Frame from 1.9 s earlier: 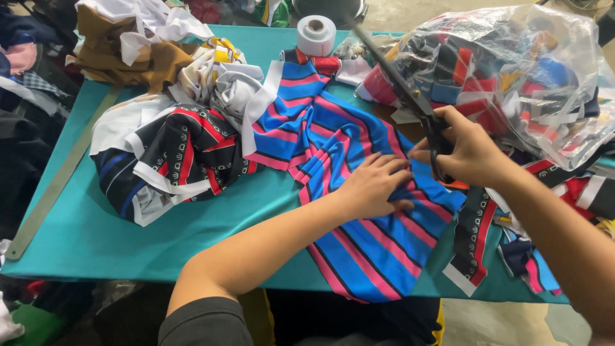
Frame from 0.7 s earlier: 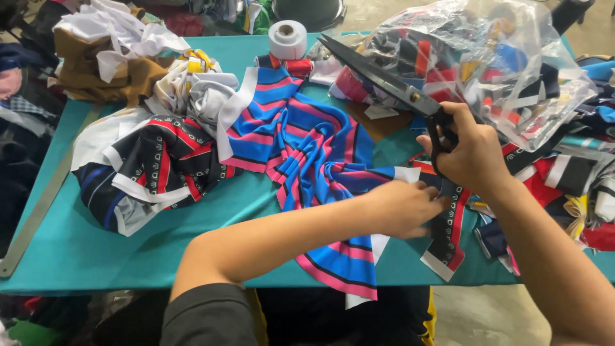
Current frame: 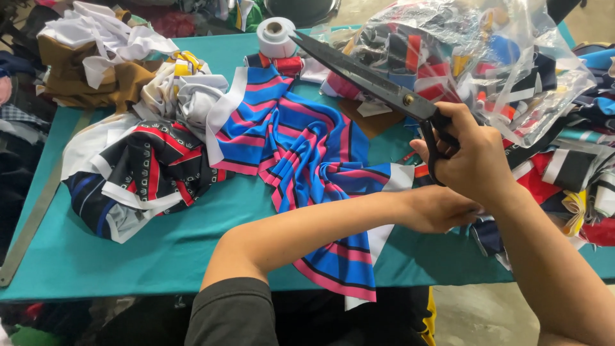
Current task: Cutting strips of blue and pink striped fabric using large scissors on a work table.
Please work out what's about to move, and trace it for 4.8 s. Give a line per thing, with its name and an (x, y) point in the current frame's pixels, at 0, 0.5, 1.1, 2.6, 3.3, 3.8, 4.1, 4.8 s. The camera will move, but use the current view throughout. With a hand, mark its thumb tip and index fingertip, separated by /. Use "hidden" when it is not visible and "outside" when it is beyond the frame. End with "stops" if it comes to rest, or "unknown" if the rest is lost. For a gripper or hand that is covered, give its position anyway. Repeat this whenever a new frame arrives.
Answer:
large black-handled scissors: (411, 102) (381, 99) (392, 96) (397, 101) (376, 134) (373, 143) (351, 141) (392, 109)
blue and pink striped fabric: (312, 163) (306, 164) (302, 168) (311, 184) (316, 175) (315, 166) (312, 167) (317, 146)
left hand: (475, 214)/(488, 214) (417, 248)/(426, 204) (401, 252)/(407, 238) (359, 152)/(360, 159) (296, 132)/(293, 125) (313, 144)/(300, 144) (312, 141)/(302, 142) (341, 193)/(329, 173)
right hand: (412, 147)/(435, 113) (361, 139)/(376, 105) (392, 131)/(405, 107) (386, 140)/(403, 113) (375, 160)/(385, 136) (376, 166)/(383, 142) (372, 166)/(370, 142) (386, 142)/(400, 119)

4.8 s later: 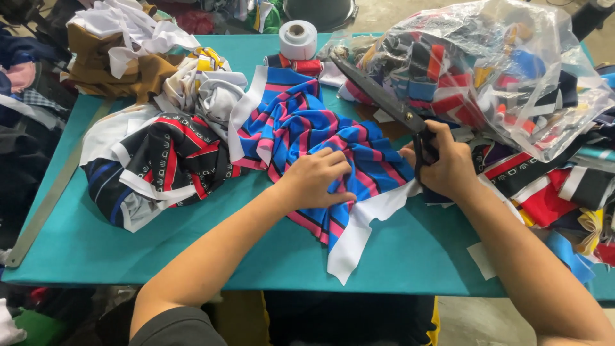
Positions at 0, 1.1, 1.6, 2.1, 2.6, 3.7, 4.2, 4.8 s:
large black-handled scissors: (410, 117) (449, 115) (380, 137) (388, 128) (432, 108) (404, 117) (386, 126) (391, 126)
blue and pink striped fabric: (332, 149) (336, 157) (329, 157) (334, 149) (352, 141) (350, 149) (356, 154) (355, 150)
left hand: (354, 197)/(344, 176) (294, 138)/(298, 128) (306, 137)/(299, 121) (316, 114)/(316, 112) (352, 104)/(348, 94) (292, 127)/(290, 110) (307, 95)/(298, 89) (302, 82)/(286, 68)
right hand: (402, 150)/(418, 127) (428, 142)/(459, 122) (388, 161)/(401, 138) (397, 154)/(407, 130) (411, 149)/(437, 122) (402, 169)/(406, 136) (393, 169)/(400, 135) (394, 167)/(400, 134)

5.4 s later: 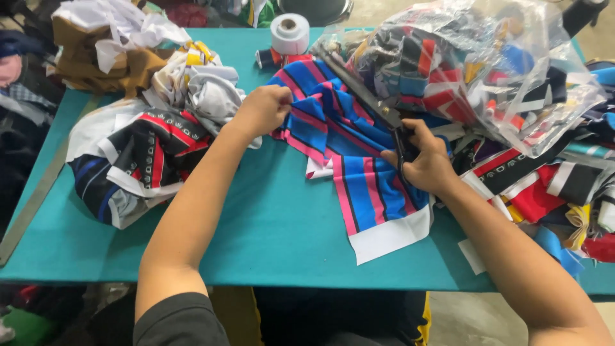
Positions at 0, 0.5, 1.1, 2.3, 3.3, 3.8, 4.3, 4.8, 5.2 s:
large black-handled scissors: (388, 114) (386, 116) (403, 102) (389, 112) (381, 113) (399, 108) (383, 111) (400, 105) (385, 115)
blue and pink striped fabric: (348, 144) (351, 148) (342, 136) (339, 142) (329, 131) (328, 126) (328, 125) (330, 117) (329, 133)
left hand: (288, 105)/(287, 99) (277, 77)/(274, 67) (327, 153)/(323, 146) (323, 124)/(331, 103) (329, 151)/(308, 138) (314, 134)/(302, 133) (318, 142)/(304, 136) (331, 173)/(323, 174) (316, 141)/(307, 115)
right hand: (382, 150)/(396, 123) (383, 151)/(393, 125) (390, 141)/(411, 116) (390, 147)/(404, 122) (381, 153)/(393, 120) (385, 147)/(406, 118) (390, 149)/(401, 123) (386, 147)/(409, 121) (384, 151)/(397, 127)

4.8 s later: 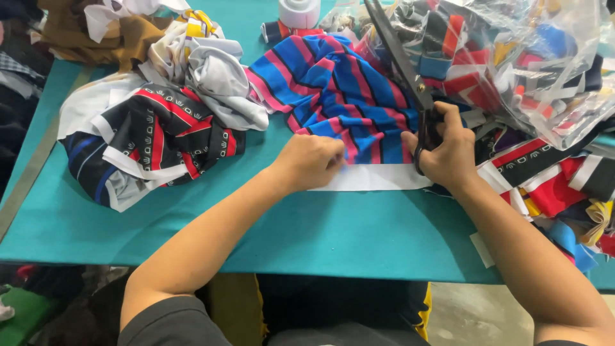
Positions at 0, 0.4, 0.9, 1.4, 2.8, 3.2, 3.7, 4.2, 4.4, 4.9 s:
large black-handled scissors: (420, 90) (403, 100) (418, 90) (408, 97) (342, 98) (352, 122) (420, 85) (466, 60) (458, 69) (387, 97)
blue and pink striped fabric: (344, 101) (341, 118) (342, 108) (332, 98) (316, 98) (326, 88) (319, 93) (330, 98) (333, 103) (329, 100)
left hand: (343, 161)/(333, 162) (327, 127)/(319, 98) (333, 140)/(302, 133) (345, 148)/(335, 116) (347, 164)/(359, 157) (328, 129)/(326, 101) (337, 158)/(347, 124) (334, 151)/(350, 139) (329, 167)/(357, 140) (346, 175)/(364, 141)
right hand: (401, 136)/(428, 108) (399, 139)/(415, 114) (402, 133)/(424, 106) (404, 135)/(425, 109) (328, 118)/(336, 102) (351, 161)/(346, 139) (375, 122)/(401, 106) (419, 105)/(461, 77) (428, 128)/(468, 90) (375, 146)/(386, 113)

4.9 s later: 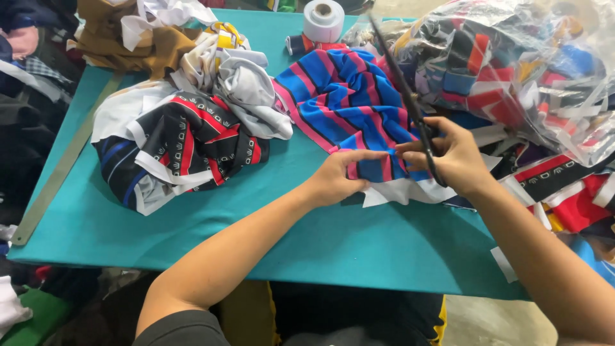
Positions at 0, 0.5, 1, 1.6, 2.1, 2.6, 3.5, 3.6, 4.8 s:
large black-handled scissors: (413, 109) (420, 105) (438, 100) (404, 119) (421, 110) (393, 143) (391, 192) (391, 189) (383, 185)
blue and pink striped fabric: (356, 111) (355, 106) (356, 99) (353, 94) (349, 91) (360, 95) stops
left hand: (369, 184)/(389, 151) (383, 174)/(396, 170) (381, 155)/(398, 132) (362, 128)/(363, 96) (358, 125)/(367, 107) (330, 97)/(325, 72) (338, 103)/(334, 70) (341, 107)/(336, 71) (356, 129)/(351, 77)
right hand: (401, 156)/(412, 124) (403, 148)/(427, 121) (408, 141)/(440, 117) (385, 166)/(408, 130) (399, 157)/(425, 118) (423, 189)/(390, 157) (426, 237)/(385, 206) (418, 233)/(383, 203) (386, 228)/(375, 206)

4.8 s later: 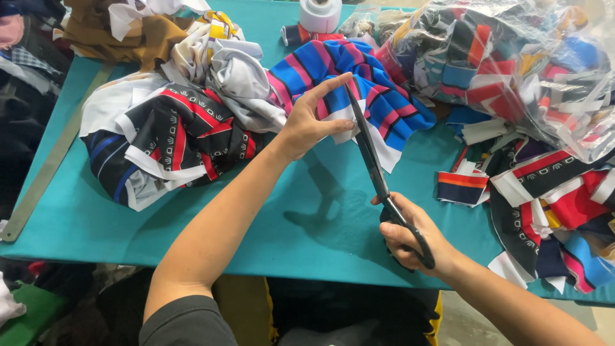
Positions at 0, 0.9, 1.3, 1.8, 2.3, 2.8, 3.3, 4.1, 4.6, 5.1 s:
large black-handled scissors: (379, 183) (379, 183) (378, 181) (379, 183) (416, 189) (443, 125) (379, 101) (487, 76) (409, 98) (408, 103)
blue and pink striped fabric: (356, 91) (355, 91) (353, 92) (352, 91) (354, 90) (346, 90) (339, 89) (365, 112) (354, 97) (361, 99)
left hand: (352, 125)/(346, 71) (355, 127)/(348, 68) (358, 133)/(350, 71) (363, 139)/(353, 73) (312, 88)/(327, 78) (321, 111)/(340, 96) (329, 117)/(342, 94) (362, 159)/(381, 121) (362, 167)/(382, 108) (352, 117)/(351, 95)
right hand: (381, 226)/(370, 204) (375, 230)/(369, 205) (375, 229)/(371, 204) (374, 228)/(369, 205) (420, 246)/(422, 200) (434, 184)/(454, 129) (373, 150)/(390, 110) (478, 145)/(505, 82) (397, 146)/(420, 106) (403, 148)/(416, 110)

